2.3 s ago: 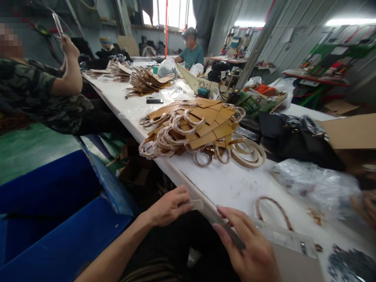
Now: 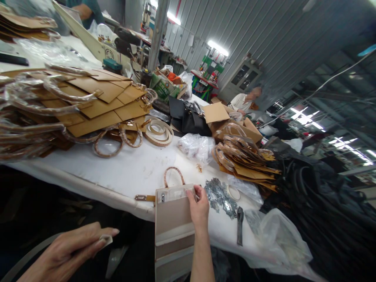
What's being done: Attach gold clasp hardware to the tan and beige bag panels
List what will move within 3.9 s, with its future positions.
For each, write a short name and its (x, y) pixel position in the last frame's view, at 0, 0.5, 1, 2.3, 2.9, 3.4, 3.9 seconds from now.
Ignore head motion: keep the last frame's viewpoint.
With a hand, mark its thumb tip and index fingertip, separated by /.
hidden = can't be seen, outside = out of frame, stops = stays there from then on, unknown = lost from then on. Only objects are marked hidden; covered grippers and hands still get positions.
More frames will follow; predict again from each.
long beige tape strip: hidden hidden (90, 230) (98, 252) (72, 236) (85, 240) (87, 235)

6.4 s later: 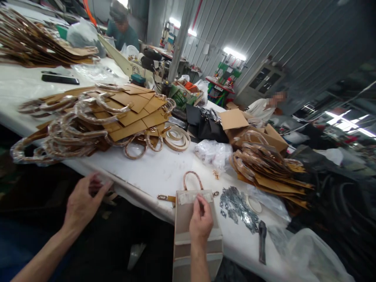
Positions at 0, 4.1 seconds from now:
left hand: (112, 184)/(101, 175) (112, 58)/(114, 66)

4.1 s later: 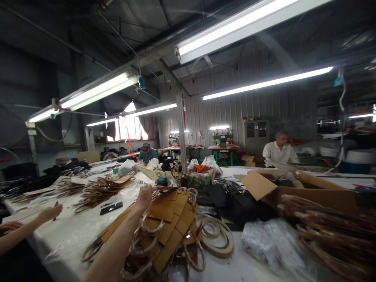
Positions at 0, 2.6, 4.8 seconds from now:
left hand: (153, 189)/(154, 192) outside outside

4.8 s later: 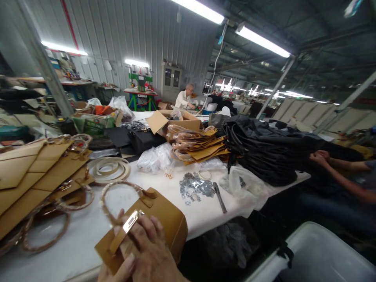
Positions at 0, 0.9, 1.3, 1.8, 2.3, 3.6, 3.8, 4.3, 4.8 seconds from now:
tan and beige bag panel with handle: (152, 231) (145, 227) (144, 226) (144, 226) (142, 232) (144, 242) (144, 242) (144, 248) (144, 248)
small gold clasp piece: hidden hidden hidden hidden hidden (156, 182) (135, 196) (114, 224) (122, 227)
left hand: (130, 244)/(123, 221) (108, 218)/(110, 214) (108, 220)/(112, 215) (108, 219)/(111, 215) (108, 219)/(111, 216) (103, 221)/(114, 213) (103, 221)/(112, 213) (105, 227)/(114, 217) (103, 228)/(114, 219)
right hand: (125, 263)/(111, 231) (164, 183)/(169, 174) (165, 177)/(165, 176) (162, 182)/(158, 177) (166, 176)/(165, 167) (157, 179)/(156, 181) (140, 195)/(140, 195) (126, 223)/(114, 223) (123, 229)/(124, 215)

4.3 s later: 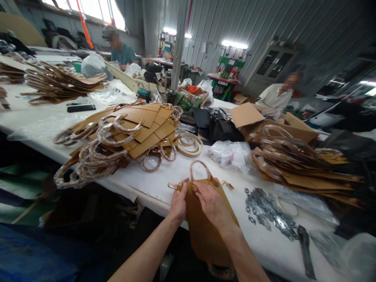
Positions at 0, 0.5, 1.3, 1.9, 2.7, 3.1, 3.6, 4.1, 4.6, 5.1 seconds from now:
tan and beige bag panel with handle: (210, 223) (212, 224) (211, 222) (213, 223) (207, 220) (204, 221) (203, 229) (200, 226) stops
small gold clasp piece: (193, 186) (197, 192) (190, 188) (189, 186) (182, 188) (180, 189) hidden hidden hidden hidden
small gold clasp piece: hidden hidden hidden hidden (228, 183) (226, 181) (207, 190) (206, 191) (210, 187) (207, 184)
left hand: (186, 183)/(188, 180) (186, 184)/(189, 181) (186, 184)/(190, 181) (186, 184)/(190, 181) (182, 185)/(181, 179) (175, 181)/(168, 171) (182, 187)/(194, 186) (202, 181)/(200, 181) (218, 170)/(216, 175) (198, 179)/(194, 179)
right hand: (200, 192)/(192, 185) (196, 195)/(199, 184) (192, 190)/(194, 187) (191, 194)/(188, 186) (232, 182)/(231, 179) (224, 180)/(224, 182) (208, 189)/(208, 190) (211, 191)/(207, 190) (209, 186)/(208, 186) (208, 182)/(207, 183)

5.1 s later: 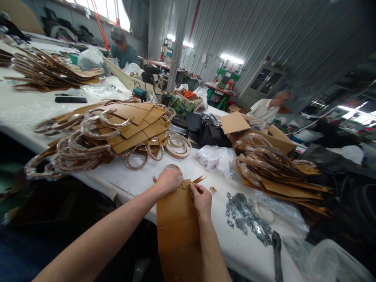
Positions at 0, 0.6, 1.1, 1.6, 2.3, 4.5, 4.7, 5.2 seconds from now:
tan and beige bag panel with handle: (178, 227) (177, 227) (177, 223) (213, 275) (206, 253) (191, 230) stops
left hand: (182, 180)/(178, 179) (185, 177)/(180, 182) (188, 177)/(182, 182) (207, 187)/(197, 210) (192, 182)/(197, 192) (177, 200)/(175, 195) stops
right hand: (191, 183)/(191, 184) (190, 185)/(189, 184) (191, 188)/(188, 182) (229, 206)/(210, 199) (231, 219)/(223, 200) (266, 231)/(262, 226) (259, 229)/(254, 223) (241, 211)/(239, 213)

